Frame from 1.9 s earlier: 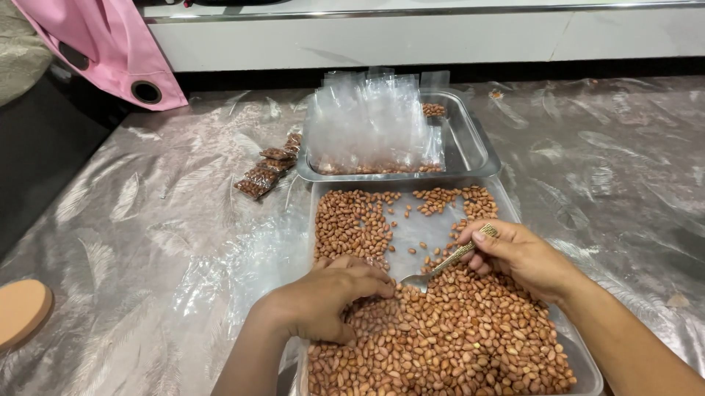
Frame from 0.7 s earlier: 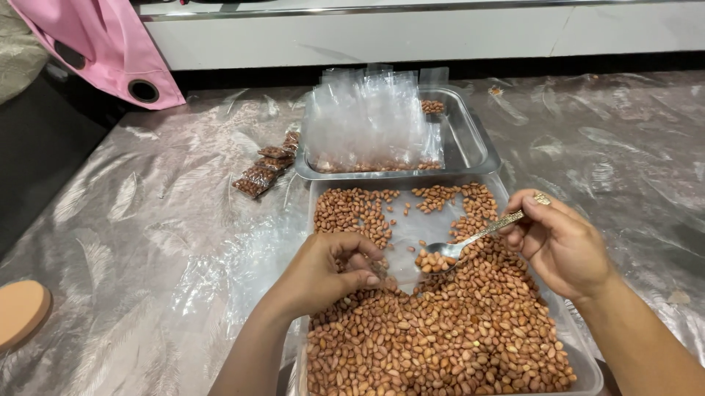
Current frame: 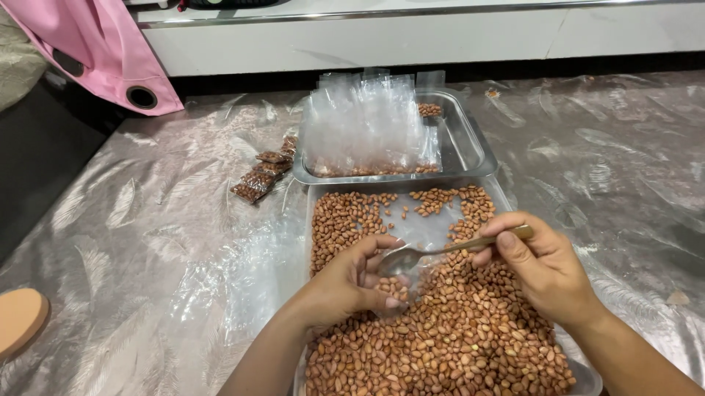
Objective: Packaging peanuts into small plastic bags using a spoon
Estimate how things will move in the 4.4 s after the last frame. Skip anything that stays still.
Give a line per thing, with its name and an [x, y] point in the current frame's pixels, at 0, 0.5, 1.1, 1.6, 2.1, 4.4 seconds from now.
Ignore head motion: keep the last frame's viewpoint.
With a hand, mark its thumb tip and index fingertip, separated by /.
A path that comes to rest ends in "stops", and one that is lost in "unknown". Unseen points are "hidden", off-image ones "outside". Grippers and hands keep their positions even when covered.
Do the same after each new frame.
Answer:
metal spoon with gold handle: [452, 249] [456, 237] [443, 282] hidden hidden hidden
small clear plastic bag: [391, 286] [372, 248] [364, 257] [398, 272] [407, 270] [435, 90]
left hand: [392, 300]/[406, 246] [378, 260]/[375, 245] [377, 252]/[370, 247] [402, 285]/[402, 271] [405, 291]/[409, 284] [397, 257]/[384, 249]
right hand: [506, 238]/[487, 231] [497, 220]/[483, 219] [468, 277]/[479, 292] [416, 289]/[415, 290] [424, 281]/[419, 280] [448, 95]/[461, 65]

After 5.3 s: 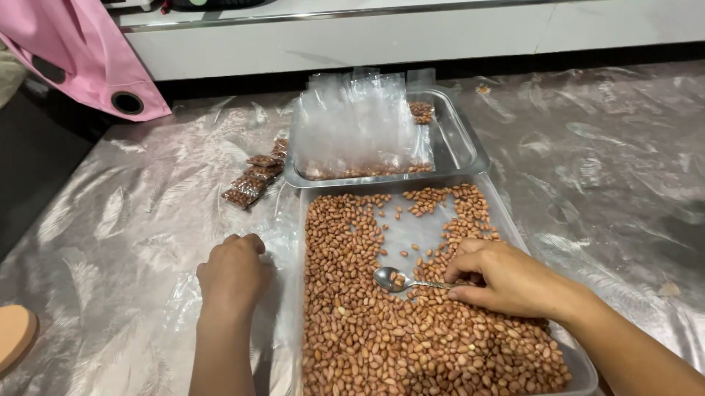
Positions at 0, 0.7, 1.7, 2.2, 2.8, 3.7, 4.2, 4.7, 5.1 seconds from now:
metal spoon with gold handle: [434, 285] [432, 253] [435, 261] [459, 248] [461, 246] [450, 232] [445, 252] [446, 238] [454, 221]
small clear plastic bag: hidden [262, 223] [382, 291] [377, 283] [377, 287] [358, 276] [370, 289] [386, 277] [369, 273]
left hand: [261, 272]/[261, 256] [247, 213]/[238, 199] [379, 296]/[385, 298] [366, 288]/[375, 276] [369, 301]/[373, 292] [358, 284]/[368, 253] [365, 297]/[379, 267] [377, 300]/[388, 266] [375, 266]/[372, 265]
right hand: [458, 294]/[460, 287] [465, 247]/[453, 228] [473, 227]/[458, 240] [506, 206]/[491, 220] [519, 206]/[505, 219] [498, 206]/[479, 214] [487, 219]/[468, 223] [504, 218]/[487, 228] [504, 210]/[484, 210]

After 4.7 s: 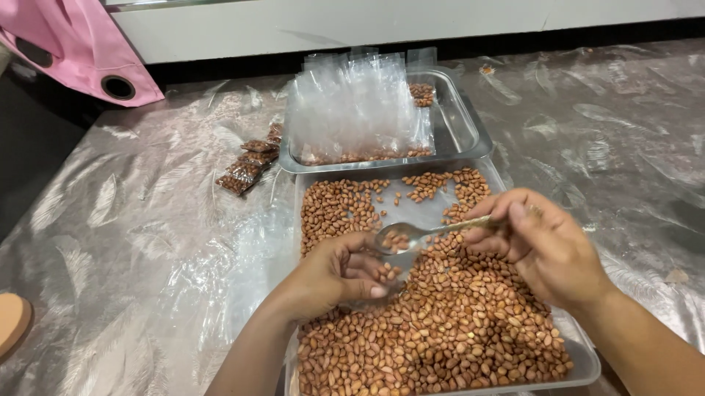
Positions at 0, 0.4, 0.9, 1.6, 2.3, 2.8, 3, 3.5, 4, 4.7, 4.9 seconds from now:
metal spoon with gold handle: [452, 228] [460, 210] [433, 282] [435, 280] [435, 280] [435, 280] [435, 280] [435, 280] [431, 274] [438, 251] [442, 250]
small clear plastic bag: [389, 267] [371, 263] [375, 261] [399, 233] [427, 69] [426, 75] [420, 67] [427, 79] stops
small clear plastic bag: hidden hidden hidden hidden hidden hidden hidden hidden [263, 230] [364, 291] [362, 300]
left hand: [379, 290]/[392, 256] [378, 256]/[375, 255] [383, 262]/[381, 249] [394, 257]/[383, 234] [393, 243]/[382, 240] [385, 242]/[381, 237] [376, 250]/[373, 246] [267, 235]/[253, 227] [249, 227]/[243, 227] [326, 257]/[364, 250] [323, 294]/[369, 285]
right hand: [515, 208]/[496, 218] [514, 200]/[493, 199] [464, 278]/[457, 279] [423, 237]/[416, 236] [445, 80]/[446, 78] [427, 85]/[436, 76] [430, 76]/[443, 48] [440, 243]/[441, 241] [456, 273]/[460, 273] [469, 209]/[451, 230] [470, 212]/[453, 232]

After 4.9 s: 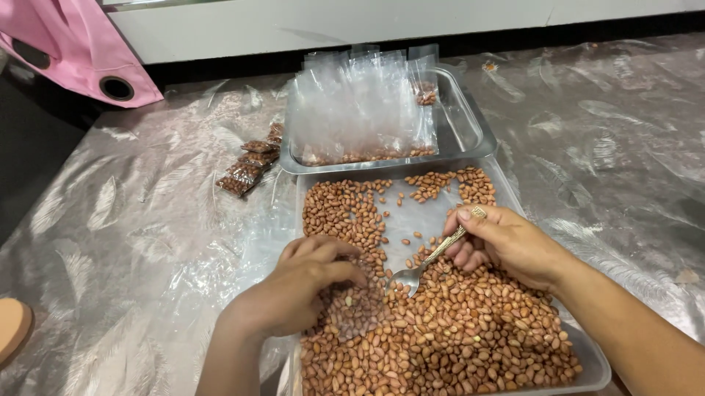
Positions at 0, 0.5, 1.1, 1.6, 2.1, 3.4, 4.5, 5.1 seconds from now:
metal spoon with gold handle: [437, 252] [442, 250] [456, 225] [453, 203] [430, 243] [455, 197] hidden hidden
small clear plastic bag: [357, 306] [363, 269] [368, 270] [360, 271] [351, 251] [351, 240] [374, 255] [383, 254]
left hand: [317, 301]/[363, 291] [357, 276]/[365, 264] [357, 273]/[365, 266] [362, 275]/[369, 246] [349, 269]/[351, 229] [350, 239]/[350, 230] [380, 253]/[378, 237] [394, 264]/[379, 240]
right hand: [465, 214]/[448, 234] [474, 209]/[457, 226] [504, 186]/[481, 200] [510, 183]/[481, 192] [461, 216]/[439, 231] [505, 194]/[482, 187] [397, 261]/[387, 261] [390, 263]/[391, 264]

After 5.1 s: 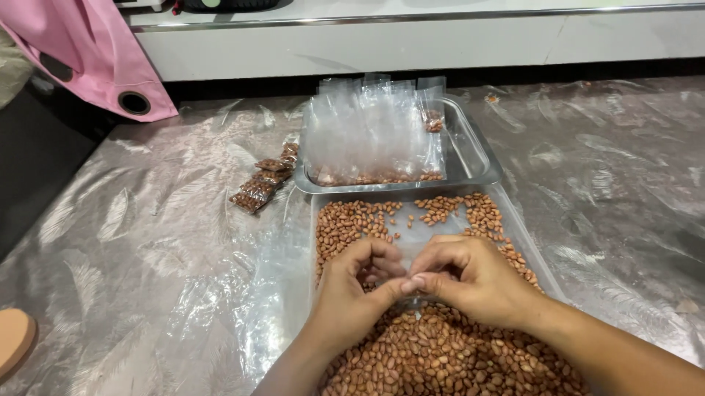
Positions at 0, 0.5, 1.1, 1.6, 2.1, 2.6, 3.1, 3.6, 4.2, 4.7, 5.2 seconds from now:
metal spoon with gold handle: hidden [435, 284] [435, 284] [435, 284] [435, 284] [434, 290] [435, 277] [436, 279] [471, 227] [455, 260] [461, 257]
small clear plastic bag: [408, 277] [484, 90] [433, 102] [429, 101] [433, 107] stops
small clear plastic bag: hidden hidden hidden hidden hidden hidden [293, 293] [294, 284] [292, 278] [268, 231] [377, 316]
left hand: [415, 287]/[400, 263] [400, 265]/[395, 241] [418, 278]/[403, 272] [404, 262]/[400, 260] unknown
right hand: [411, 286]/[412, 287] [488, 108]/[490, 103] [441, 112]/[458, 73] [440, 122]/[430, 121] [436, 162]/[429, 163] [460, 295]/[458, 294] [455, 279]/[457, 274] [454, 281]/[452, 275] [502, 201]/[483, 207] [478, 222]/[464, 238] [490, 215]/[478, 228]

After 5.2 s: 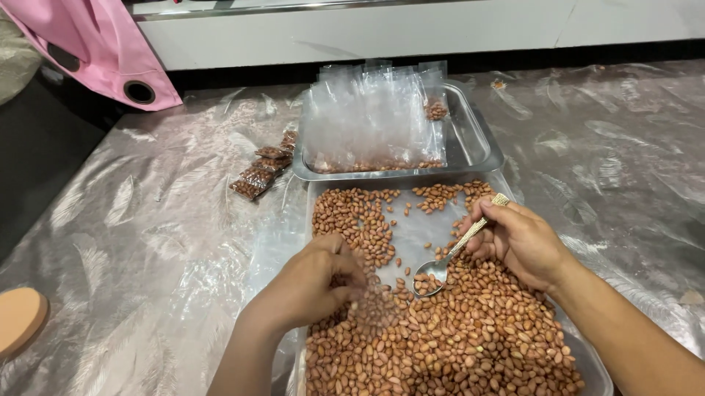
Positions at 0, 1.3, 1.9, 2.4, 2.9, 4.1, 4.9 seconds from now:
metal spoon with gold handle: [458, 245] [462, 237] [461, 223] [449, 250] [484, 217] [452, 239] [442, 278]
small clear plastic bag: [372, 303] [405, 284] [371, 260] [373, 270] [373, 274] [392, 282] [373, 239]
left hand: [347, 294]/[359, 285] [391, 297]/[403, 265] [358, 268]/[368, 235] [363, 276]/[373, 240] [363, 282]/[379, 248] [389, 294]/[402, 250] [373, 244]/[373, 233]
right hand: [490, 202]/[477, 216] [509, 211]/[493, 221] [495, 198]/[477, 208] [485, 214]/[472, 225] [538, 185]/[526, 195] [504, 231]/[489, 234] [474, 268]/[462, 268]

